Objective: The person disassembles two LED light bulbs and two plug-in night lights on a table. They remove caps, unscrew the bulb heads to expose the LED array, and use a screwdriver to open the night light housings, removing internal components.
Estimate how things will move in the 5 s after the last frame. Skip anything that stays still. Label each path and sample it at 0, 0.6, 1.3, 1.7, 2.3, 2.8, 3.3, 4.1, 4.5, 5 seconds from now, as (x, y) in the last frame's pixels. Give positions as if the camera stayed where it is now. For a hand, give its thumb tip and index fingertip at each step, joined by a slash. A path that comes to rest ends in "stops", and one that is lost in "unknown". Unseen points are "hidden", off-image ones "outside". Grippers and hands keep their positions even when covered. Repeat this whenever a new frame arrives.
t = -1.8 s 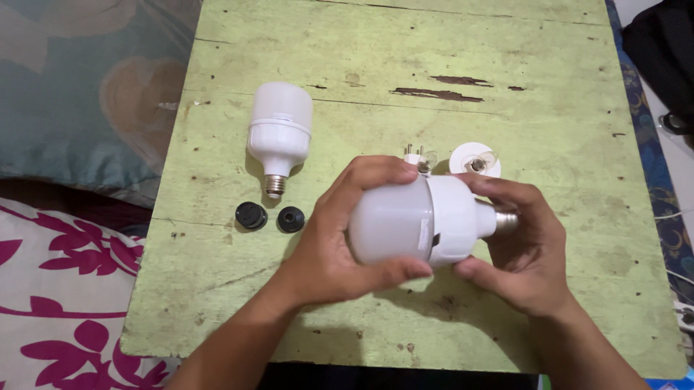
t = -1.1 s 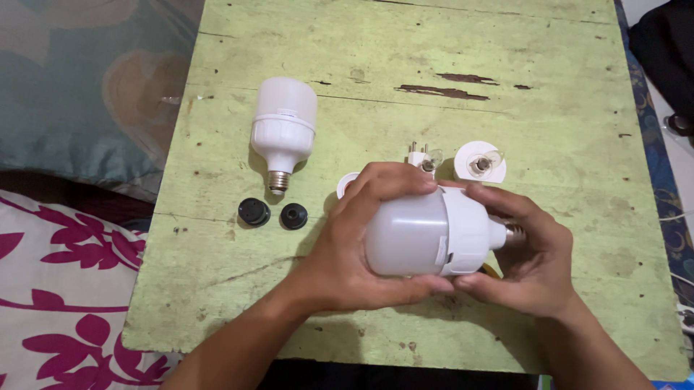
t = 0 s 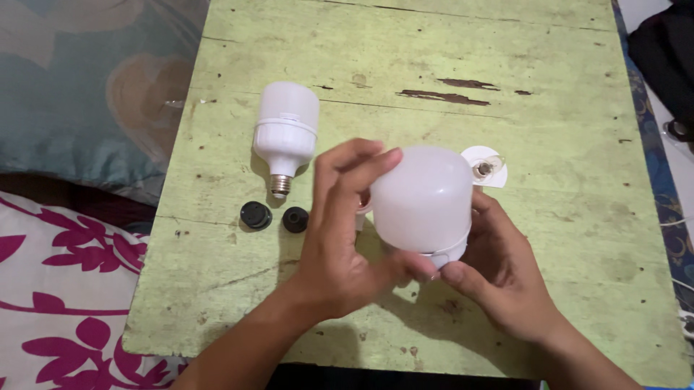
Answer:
white LED bulb: (423, 208) (392, 96) (359, 111) stops
white plug-in bulb socket adapter: (348, 197) (348, 197) (348, 197) (348, 197) (348, 197) (354, 190) (414, 212) (400, 181) (379, 185) (372, 170)
yellow-handled screwdriver: (435, 246) (435, 246) (435, 246) (435, 246) (435, 246) hidden hidden (460, 257) (464, 260) (501, 211)
left hand: (433, 282)/(383, 160) (343, 154)/(276, 102) (310, 134)/(301, 134) (313, 136)/(301, 135) (314, 138)/(304, 135) (331, 154)/(321, 152) (424, 264)/(413, 173) (390, 209)/(375, 144) (346, 180)/(371, 153) (348, 162)/(370, 134)
right hand: (455, 269)/(448, 192) (397, 123)/(436, 26) (341, 129)/(387, 61) (337, 130)/(388, 58) (359, 97)/(381, 58) (360, 223)/(359, 199) (427, 220)/(426, 211) (459, 273)/(478, 258) (468, 279)/(471, 257) (490, 221)/(496, 199)

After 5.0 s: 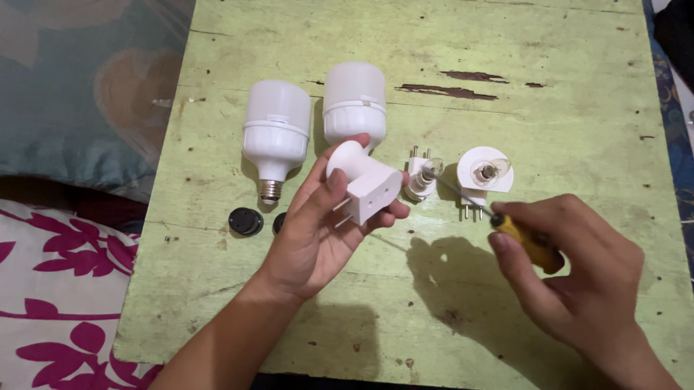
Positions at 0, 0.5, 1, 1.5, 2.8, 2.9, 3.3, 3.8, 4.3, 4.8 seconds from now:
white plug-in bulb socket adapter: (364, 182) (376, 183) (379, 212) (384, 192) (399, 230) (394, 239) (409, 273) stops
yellow-handled screwdriver: (506, 226) (513, 224) (534, 256) (541, 271) (505, 289) (504, 290) (525, 296) (470, 267) (462, 272) (437, 271)
left hand: (338, 173)/(366, 137) (384, 220)/(382, 147) (395, 229)/(402, 175) (395, 212)/(387, 166) (412, 241)/(403, 200) (416, 254)/(411, 219) (436, 293)/(418, 279) (432, 301)/(419, 287) (430, 302)/(422, 288) (431, 295)/(418, 285)
right hand: (495, 233)/(503, 209) (510, 228)/(516, 206) (528, 259)/(557, 233) (540, 278)/(575, 256) (517, 314)/(546, 273) (502, 317)/(544, 287) (577, 346)/(574, 293) (493, 293)/(507, 261) (491, 292)/(503, 261) (449, 293)/(473, 252)

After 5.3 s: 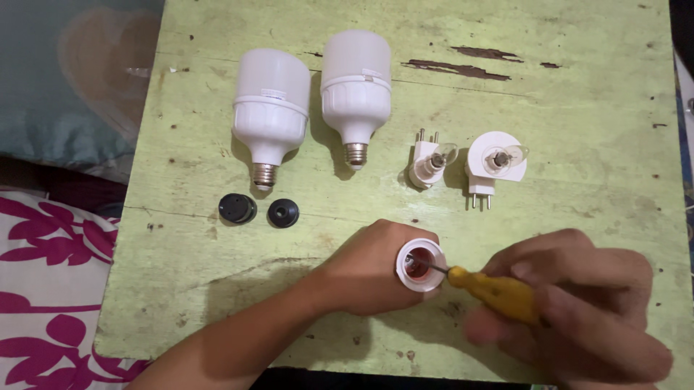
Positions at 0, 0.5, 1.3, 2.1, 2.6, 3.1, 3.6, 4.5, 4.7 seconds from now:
white plug-in bulb socket adapter: (421, 264) (421, 265) (421, 266) (422, 246) (421, 249) (418, 253) (417, 259) stops
yellow-handled screwdriver: (463, 278) (462, 259) (465, 270) (468, 228) (467, 250) (468, 260) (460, 277) (493, 281) (486, 270)
left hand: (433, 289)/(428, 275) (438, 293)/(429, 276) (439, 289)/(433, 273) (443, 278)/(430, 263) (442, 279)/(431, 265) (441, 282)/(428, 269) (435, 287)/(428, 271) stops
right hand: (457, 306)/(531, 278) (537, 260)/(501, 229) (510, 283)/(559, 254) (503, 235)/(573, 194) (475, 262)/(553, 234) (458, 270)/(559, 254) (462, 321)/(501, 304) (484, 281)/(602, 289) (486, 282)/(586, 273)

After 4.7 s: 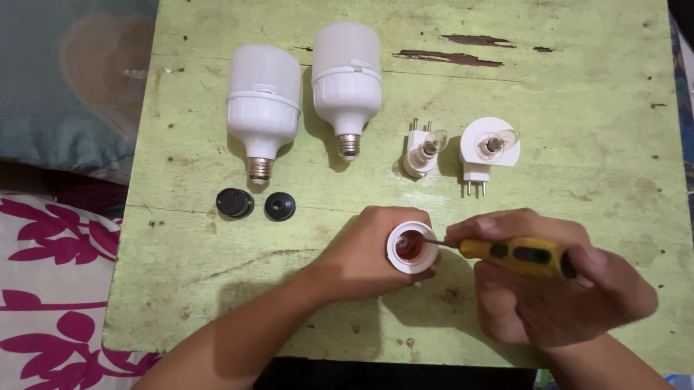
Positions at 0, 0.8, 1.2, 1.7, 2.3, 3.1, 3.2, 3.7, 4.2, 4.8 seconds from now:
white plug-in bulb socket adapter: (412, 247) (414, 247) (412, 245) (411, 244) (414, 243) (412, 245) (412, 243) (412, 244) (413, 236) (402, 223)
yellow-handled screwdriver: (473, 248) (466, 249) (458, 259) (447, 258) (450, 265) (451, 262) (449, 267) (456, 257) (456, 241) (449, 241)
left hand: (433, 274)/(421, 257) (433, 271)/(418, 256) (432, 269)/(416, 258) (429, 271)/(419, 257) (433, 265)/(421, 251) (434, 266)/(419, 253) (432, 265)/(418, 255) (432, 265)/(418, 254) (431, 254)/(426, 244) (430, 238)/(412, 227)
right hand: (476, 261)/(566, 242) (484, 260)/(541, 236) (480, 267)/(521, 257) (496, 260)/(462, 241) (443, 285)/(486, 283) (468, 275)/(487, 250) (458, 307)/(527, 254) (495, 287)/(518, 262) (485, 256)/(517, 232) (458, 251)/(526, 247)

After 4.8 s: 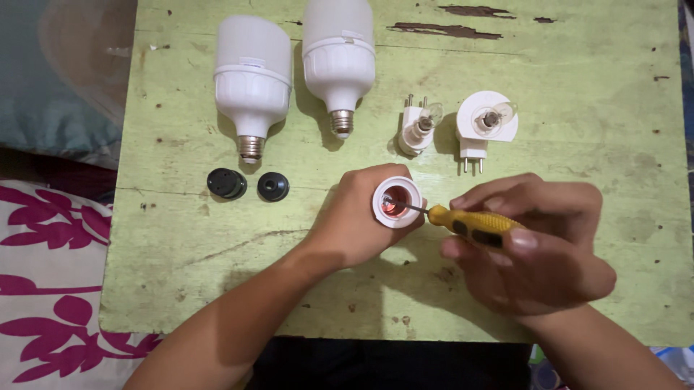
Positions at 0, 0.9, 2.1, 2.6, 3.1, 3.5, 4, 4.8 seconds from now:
yellow-handled screwdriver: (442, 216) (450, 233) (447, 236) (447, 226) (440, 235) (447, 229) (451, 215) (462, 223)
right hand: (451, 228)/(520, 218) (458, 258)/(548, 275) (445, 262)/(513, 282) (454, 268)/(544, 267) (480, 256)/(502, 225) (446, 233)/(498, 226) (492, 238)/(525, 222) (475, 233)/(551, 234)

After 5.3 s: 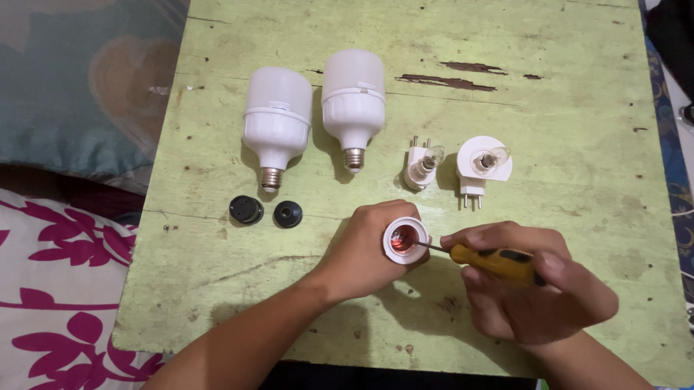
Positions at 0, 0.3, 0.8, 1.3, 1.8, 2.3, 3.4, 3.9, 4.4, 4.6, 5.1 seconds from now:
yellow-handled screwdriver: (463, 255) (459, 255) (454, 256) (443, 244) (449, 242) (446, 263) (448, 245) (448, 249) (442, 256) (445, 262) (454, 255)
right hand: (469, 261)/(533, 251) (463, 260)/(522, 250) (454, 259)/(518, 253) (456, 265)/(497, 226) (460, 263)/(490, 221) (441, 284)/(489, 277) (465, 250)/(503, 243) (470, 267)/(495, 242) (446, 288)/(476, 267) (427, 280)/(493, 275) (462, 271)/(538, 267)

